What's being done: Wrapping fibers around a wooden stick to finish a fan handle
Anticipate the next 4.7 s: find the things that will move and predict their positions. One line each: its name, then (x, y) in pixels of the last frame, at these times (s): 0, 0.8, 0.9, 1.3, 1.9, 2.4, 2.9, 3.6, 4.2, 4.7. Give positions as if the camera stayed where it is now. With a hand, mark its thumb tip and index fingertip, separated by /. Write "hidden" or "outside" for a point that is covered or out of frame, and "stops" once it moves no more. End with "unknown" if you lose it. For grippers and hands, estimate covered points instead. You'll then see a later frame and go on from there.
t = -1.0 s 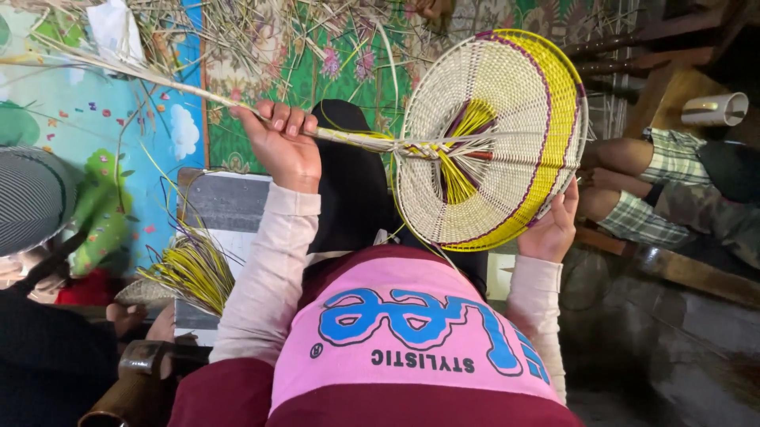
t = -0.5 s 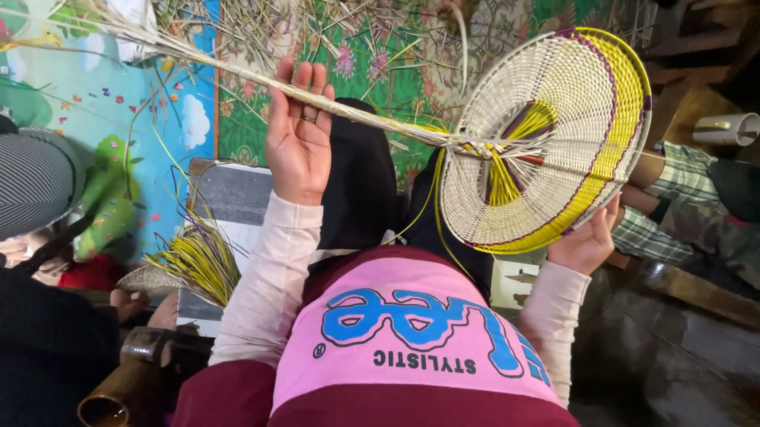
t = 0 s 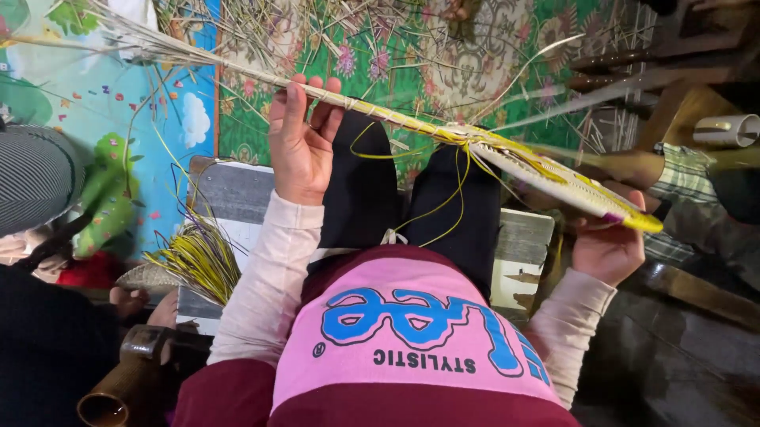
round woven fan with long handle: (505, 151) (501, 153) (502, 152) (503, 153) (510, 153) (521, 138) (493, 132) (477, 149) (482, 152) (497, 149)
left hand: (292, 94)/(297, 82) (312, 99)/(295, 70) (313, 99)/(293, 67) (310, 102)/(292, 67) (314, 106)/(299, 75) (306, 105)/(286, 72) (272, 95)/(257, 62) (404, 161)/(398, 136) (412, 170)/(391, 145) (426, 166)/(410, 149)
right hand: (632, 222)/(638, 190) (626, 217)/(627, 196) (625, 217)/(627, 194) (624, 220)/(628, 196) (627, 224)/(628, 209) (606, 219)/(635, 196) (583, 216)/(600, 190) (582, 208)/(596, 187) (592, 209)/(605, 188) (608, 205)/(624, 183)

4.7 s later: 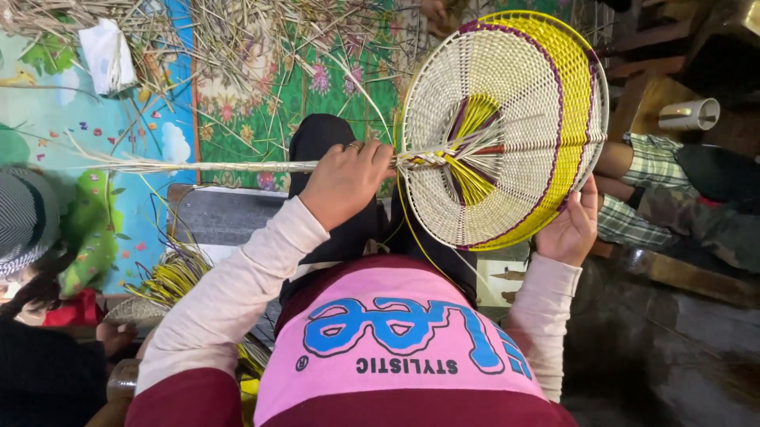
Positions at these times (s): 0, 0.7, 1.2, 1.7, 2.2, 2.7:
round woven fan with long handle: (463, 149) (427, 111) (347, 77) (365, 95) (336, 71) (337, 76)
left hand: (396, 171)/(378, 155) (367, 145)/(349, 147) (336, 149)/(335, 150) (341, 166)/(346, 163) (313, 144)/(330, 148) (308, 151)/(322, 165)
right hand: (575, 194)/(588, 171) (551, 188)/(553, 172) (437, 216)/(441, 202) (432, 215)/(442, 194) stops

